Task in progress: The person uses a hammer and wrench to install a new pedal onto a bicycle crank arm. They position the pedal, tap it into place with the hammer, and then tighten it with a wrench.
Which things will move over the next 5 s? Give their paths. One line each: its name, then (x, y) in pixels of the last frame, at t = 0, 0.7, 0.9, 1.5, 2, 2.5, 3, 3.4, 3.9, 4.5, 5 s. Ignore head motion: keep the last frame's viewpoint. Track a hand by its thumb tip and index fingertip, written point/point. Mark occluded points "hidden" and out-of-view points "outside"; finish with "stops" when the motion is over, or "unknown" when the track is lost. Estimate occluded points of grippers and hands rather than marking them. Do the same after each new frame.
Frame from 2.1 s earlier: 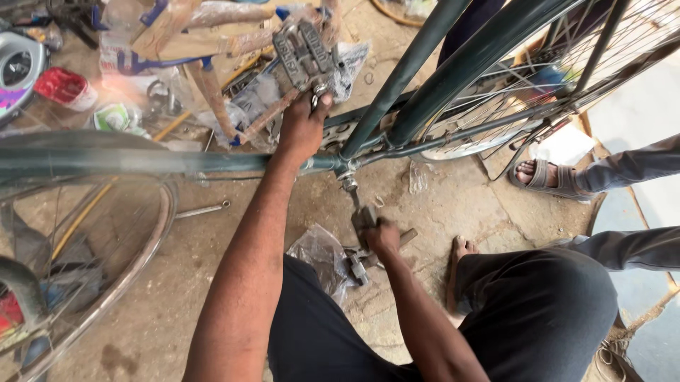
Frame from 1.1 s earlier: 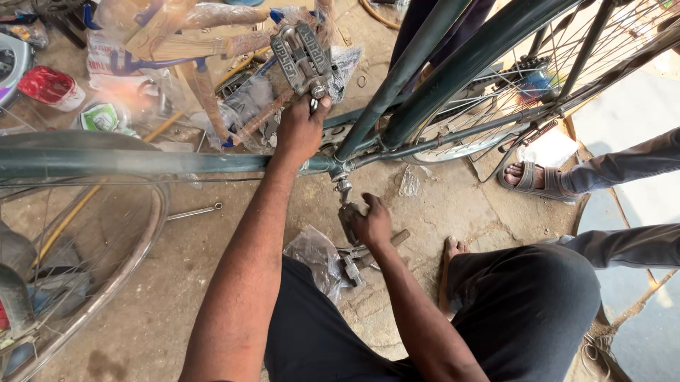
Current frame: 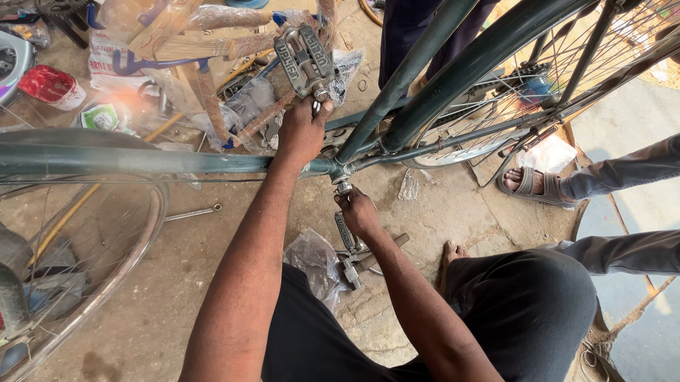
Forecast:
metal bicycle pedal: (305, 59) (301, 61) (302, 61) (314, 74) (320, 74) (316, 66) stops
left hand: (332, 102)/(323, 106) (329, 104)/(321, 106) (330, 105)/(322, 105) (336, 106)/(330, 106) (346, 109)/(339, 111) (344, 109)/(334, 110) (349, 110)/(339, 107) (346, 111)/(337, 105) (347, 112)/(338, 105) (346, 117)/(337, 108) (347, 120)/(336, 112)
right hand: (333, 193)/(339, 192) (351, 200)/(355, 195) (334, 216)/(336, 198) (350, 210)/(356, 196) (341, 196)/(346, 193) (339, 192)/(341, 189) (355, 194)/(355, 184) (341, 202)/(346, 197) (340, 192)/(340, 195) (341, 205)/(350, 193) (341, 213)/(346, 195)

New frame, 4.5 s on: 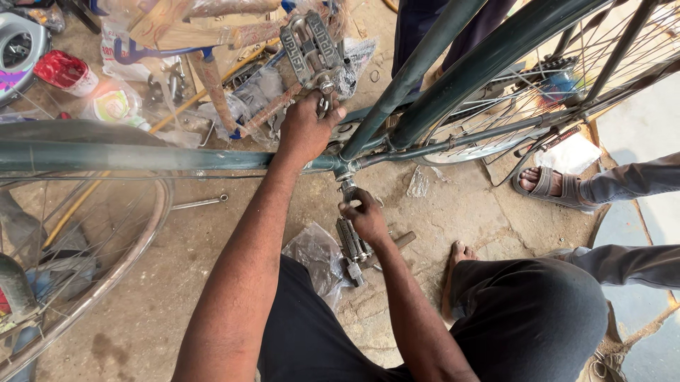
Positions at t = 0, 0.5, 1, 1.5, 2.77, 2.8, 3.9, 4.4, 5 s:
small open-ended wrench: hidden hidden hidden hidden hidden hidden hidden (343, 211) (403, 181)
left hand: (343, 111)/(334, 100) (343, 114)/(333, 104) (346, 116)/(335, 103) (346, 119)/(333, 106) (324, 107)/(319, 110) (325, 108)/(320, 110) (316, 118)/(317, 101) (307, 151)/(320, 152) (284, 132)/(257, 131)
right hand: (339, 203)/(350, 190) (338, 211)/(345, 192) (339, 211)/(349, 191) (344, 218)/(356, 184) (384, 204)/(389, 179) (386, 200)/(391, 177) (368, 217)/(367, 194) (353, 225)/(353, 195) (404, 161)/(412, 161)

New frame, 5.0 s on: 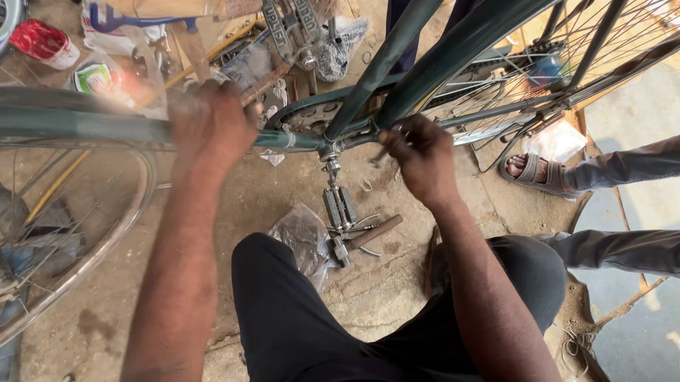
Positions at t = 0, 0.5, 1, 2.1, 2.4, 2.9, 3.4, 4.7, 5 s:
small open-ended wrench: (382, 154) (367, 186) (359, 161) (322, 167) (327, 172) (336, 180) (329, 176) (346, 169) (348, 167)
left hand: (265, 103)/(238, 103) (277, 150)/(237, 144) (276, 145)/(240, 134) (314, 159)/(315, 152) (315, 162)/(314, 156) (316, 157)/(316, 159) (317, 154)/(323, 162) (317, 151)/(320, 166) (315, 149)/(318, 158)
right hand: (383, 133)/(392, 134) (368, 198)/(360, 189) (363, 168)/(364, 164) (315, 171)/(317, 168) (326, 151)/(332, 164) (337, 182)/(339, 184) (327, 181)/(331, 179) (347, 175)/(353, 176) (349, 171)/(353, 172)

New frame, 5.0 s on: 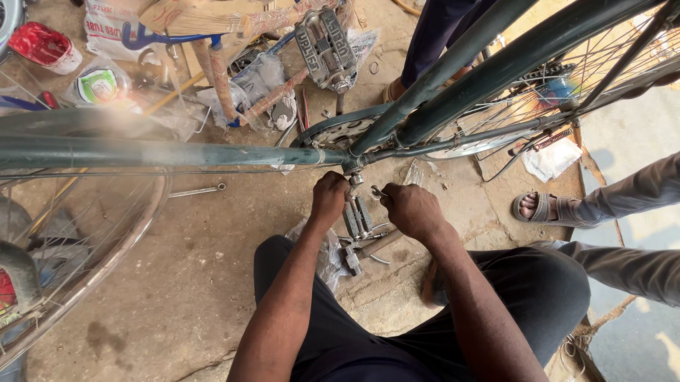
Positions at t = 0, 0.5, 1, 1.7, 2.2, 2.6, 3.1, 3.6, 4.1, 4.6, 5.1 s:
small open-ended wrench: (380, 194) (374, 184) (372, 169) (365, 178) (366, 175) (368, 176) (366, 174) (369, 175) (370, 176) (370, 171) (372, 177)
right hand: (382, 198)/(385, 199) (379, 190)/(376, 183) (377, 182)/(375, 175) (371, 185)/(369, 178) (372, 185)/(371, 177) (372, 184)/(371, 178) (372, 181)/(371, 175) (372, 181)/(373, 177) (379, 176)/(372, 167) (376, 177)/(374, 171) (376, 184)/(376, 180)

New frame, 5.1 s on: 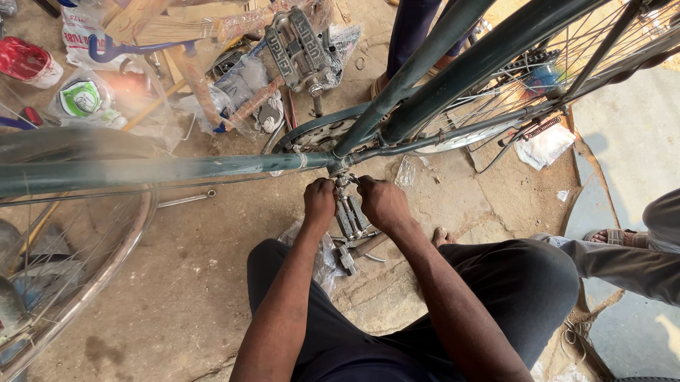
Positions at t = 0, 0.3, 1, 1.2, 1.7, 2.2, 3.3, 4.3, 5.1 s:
hammer with wooden handle: (368, 246) (368, 246) (368, 246) (368, 246) (368, 246) (375, 234) (378, 214) (431, 197) (449, 242)
small open-ended wrench: (355, 180) (353, 178) (352, 178) (352, 177) (370, 197) hidden hidden hidden hidden
metal bicycle pedal: (351, 216) (351, 216) (351, 216) (351, 216) (351, 216) (353, 213) (287, 261) (290, 259) (364, 221)
chrome crank arm: (342, 187) (341, 186) (340, 186) (341, 185) (342, 186) (343, 181) (325, 193) (316, 205) (352, 198)
left hand: (329, 178)/(335, 187) (332, 180)/(335, 189) (328, 180)/(331, 187) (327, 179)/(332, 189) (321, 190)/(319, 196) (360, 176)/(350, 186) (299, 205)/(301, 205) (286, 211)/(284, 219) (355, 153)/(358, 175)
right hand: (360, 187)/(360, 183) (358, 187)/(358, 183) (356, 187)/(356, 181) (356, 186)/(356, 180) (370, 199)/(369, 202) (366, 241)/(358, 229) (365, 210)/(372, 178) (427, 193)/(424, 163) (460, 228)/(447, 232)

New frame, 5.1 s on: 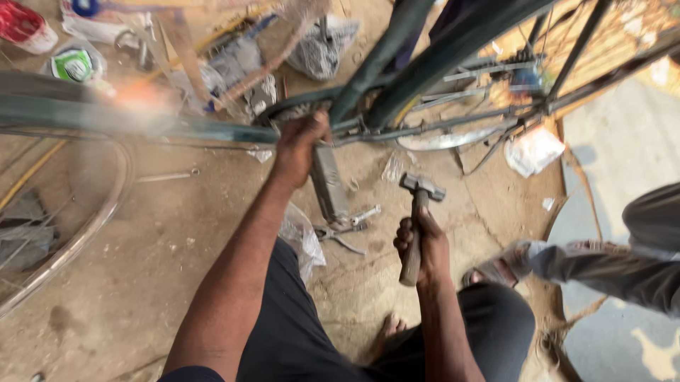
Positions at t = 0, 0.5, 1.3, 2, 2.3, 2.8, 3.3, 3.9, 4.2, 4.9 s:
hammer with wooden handle: (416, 223) (390, 198) (400, 189) (437, 177) (580, 164) (542, 156) (422, 184) (397, 189) (447, 194) (450, 194)
metal bicycle pedal: (330, 189) (347, 190) (336, 188) (340, 176) (331, 172) (328, 182) (335, 172) (350, 177) (417, 187) (330, 202)
chrome crank arm: (320, 163) (345, 156) (337, 154) (345, 147) (341, 143) (339, 149) (340, 151) (348, 150) (358, 151) (321, 171)
left hand: (322, 114)/(327, 140) (332, 119)/(335, 149) (323, 119)/(325, 145) (330, 107)/(330, 132) (319, 109)/(320, 132) (315, 116)/(316, 140) (327, 105)/(328, 128) (336, 105)/(336, 118) (444, 163)/(426, 156) (357, 201)/(352, 201)
right hand: (427, 207)/(415, 212) (378, 190)/(369, 176) (400, 192)/(391, 174) (435, 172)/(422, 178) (572, 158)/(570, 149) (537, 156)/(515, 159) (416, 174)/(402, 170) (391, 179)/(381, 181) (441, 179)/(442, 178) (449, 182)/(450, 186)

